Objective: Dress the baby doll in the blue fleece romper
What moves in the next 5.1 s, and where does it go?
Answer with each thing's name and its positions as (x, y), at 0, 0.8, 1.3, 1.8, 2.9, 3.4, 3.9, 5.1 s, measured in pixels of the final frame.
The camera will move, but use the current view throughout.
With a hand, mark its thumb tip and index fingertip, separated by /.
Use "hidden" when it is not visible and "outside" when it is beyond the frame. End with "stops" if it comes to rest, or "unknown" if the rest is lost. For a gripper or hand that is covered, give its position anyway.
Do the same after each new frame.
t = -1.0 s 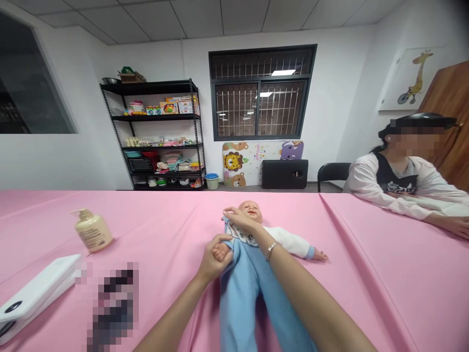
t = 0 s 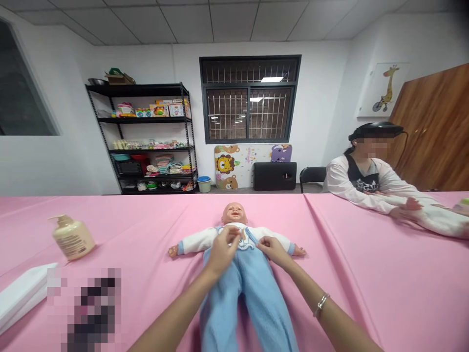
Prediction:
left hand: (239, 237)/(240, 233) (255, 242)/(259, 233) (258, 240)/(259, 225) (257, 247)/(261, 242) (272, 261)/(269, 248) (227, 231)/(222, 240) (179, 257)/(179, 258) (180, 274)/(185, 257)
right hand: (256, 246)/(261, 249) (273, 247)/(276, 237) (273, 236)/(264, 219) (263, 236)/(260, 235) (251, 228)/(251, 229) (262, 234)/(262, 231) unknown

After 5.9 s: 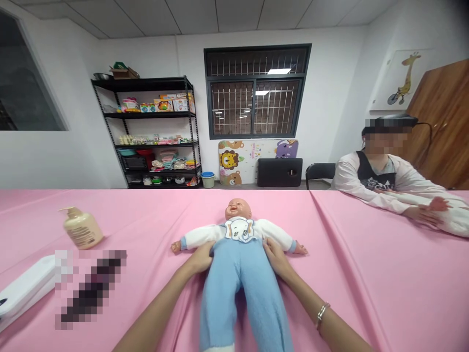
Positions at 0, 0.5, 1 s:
left hand: (217, 258)/(222, 253) (217, 254)/(216, 247) (217, 247)/(214, 243)

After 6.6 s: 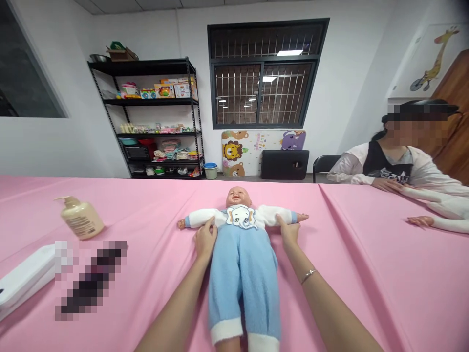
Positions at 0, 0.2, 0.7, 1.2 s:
right hand: (278, 215)/(292, 213) (280, 218)/(301, 216) (266, 241)/(262, 237) (274, 228)/(273, 228)

